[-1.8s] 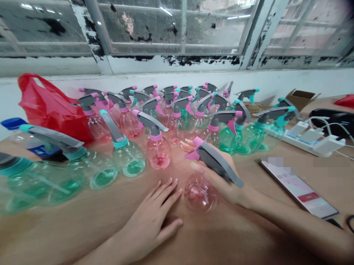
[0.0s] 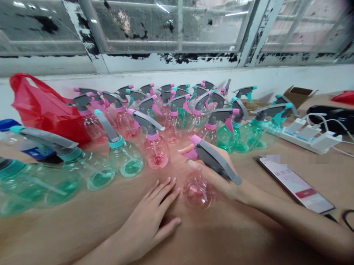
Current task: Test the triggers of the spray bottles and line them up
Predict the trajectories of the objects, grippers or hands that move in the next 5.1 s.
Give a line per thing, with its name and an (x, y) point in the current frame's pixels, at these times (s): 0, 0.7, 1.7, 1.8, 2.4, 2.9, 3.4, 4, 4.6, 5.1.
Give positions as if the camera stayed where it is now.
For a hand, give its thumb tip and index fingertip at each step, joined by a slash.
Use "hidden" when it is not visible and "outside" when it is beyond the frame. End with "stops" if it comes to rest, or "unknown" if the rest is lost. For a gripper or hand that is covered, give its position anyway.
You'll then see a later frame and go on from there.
pink spray bottle: (201, 182) (202, 183) (202, 182) (203, 182) (203, 184) (200, 184) (190, 160) (182, 146) stops
right hand: (191, 163)/(191, 161) (190, 165)/(206, 167) (189, 162)/(201, 167) (189, 162)/(201, 168) (188, 171)/(186, 155) (193, 195)/(200, 163) (192, 165)/(197, 147) (185, 151)/(187, 130) (220, 142)/(221, 139) (199, 139)/(213, 124)

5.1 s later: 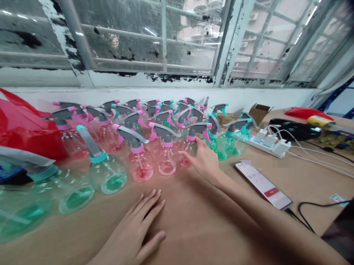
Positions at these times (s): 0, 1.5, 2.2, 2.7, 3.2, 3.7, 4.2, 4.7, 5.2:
pink spray bottle: (189, 149) (226, 238) (185, 207) (178, 193) (172, 188) stops
left hand: (162, 231)/(166, 202) (224, 251)/(203, 202) (173, 239)/(173, 199) (168, 229)/(166, 198) (167, 231)/(167, 200) stops
right hand: (183, 151)/(195, 136) (201, 202)/(198, 177) (189, 177)/(187, 185) (180, 173)/(182, 179) (174, 170)/(179, 177) (178, 169)/(189, 174) (178, 171)/(186, 176) (180, 171)/(184, 176) (179, 170)/(189, 174)

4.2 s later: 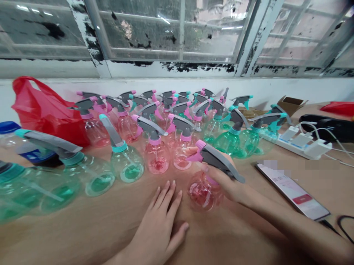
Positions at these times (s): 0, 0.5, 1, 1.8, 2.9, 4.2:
right hand: (199, 166)/(208, 171) (201, 165)/(206, 171) (200, 164)/(211, 170) (201, 165)/(212, 171) (201, 165)/(211, 170) (197, 170)/(214, 175)

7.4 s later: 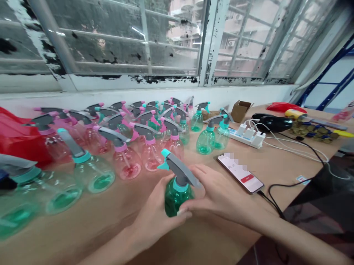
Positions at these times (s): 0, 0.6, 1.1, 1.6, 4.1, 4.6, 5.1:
green spray bottle: (178, 195) (125, 222) (108, 190) (111, 184) (120, 188) (115, 185) (115, 185)
left hand: (185, 212)/(181, 179) (163, 242)/(152, 191) (141, 241)/(134, 196) (141, 239)/(137, 195) (142, 237)/(143, 200) stops
right hand: (178, 213)/(179, 180) (130, 197)/(133, 194) (139, 174)/(149, 177) (137, 173)/(138, 174) (144, 178)/(144, 179) (140, 172)/(140, 173) (140, 172)/(138, 172)

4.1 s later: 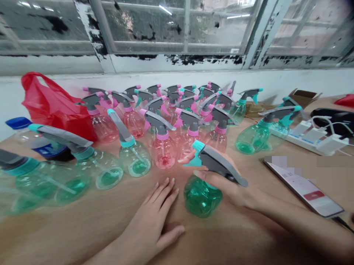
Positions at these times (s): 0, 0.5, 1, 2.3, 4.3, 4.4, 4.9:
left hand: (181, 228)/(181, 190) (183, 227)/(181, 190) (182, 228)/(181, 190) (182, 227)/(182, 190) (181, 226)/(180, 192) (181, 226)/(180, 192) (180, 220)/(180, 190)
right hand: (197, 172)/(198, 173) (193, 164)/(190, 165) (193, 164)/(188, 163) (194, 164)/(197, 171) unknown

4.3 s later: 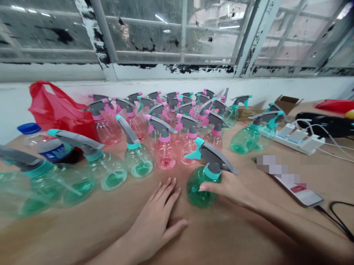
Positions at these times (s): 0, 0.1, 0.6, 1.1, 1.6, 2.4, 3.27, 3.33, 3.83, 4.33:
green spray bottle: hidden (204, 183) (208, 185) (251, 167) (243, 155) (243, 153) (258, 158) (261, 158) (348, 122) (254, 80)
green spray bottle: hidden hidden hidden (220, 123) (220, 123) (220, 123) (220, 122) (220, 121) (263, 79) outside
left hand: (184, 221)/(182, 190) (184, 221)/(182, 190) (183, 216)/(182, 189) (187, 210)/(188, 191) (214, 196)/(220, 182) (232, 186)/(232, 164) (227, 107)/(226, 102) (226, 107)/(225, 102) (264, 59)/(257, 50) unknown

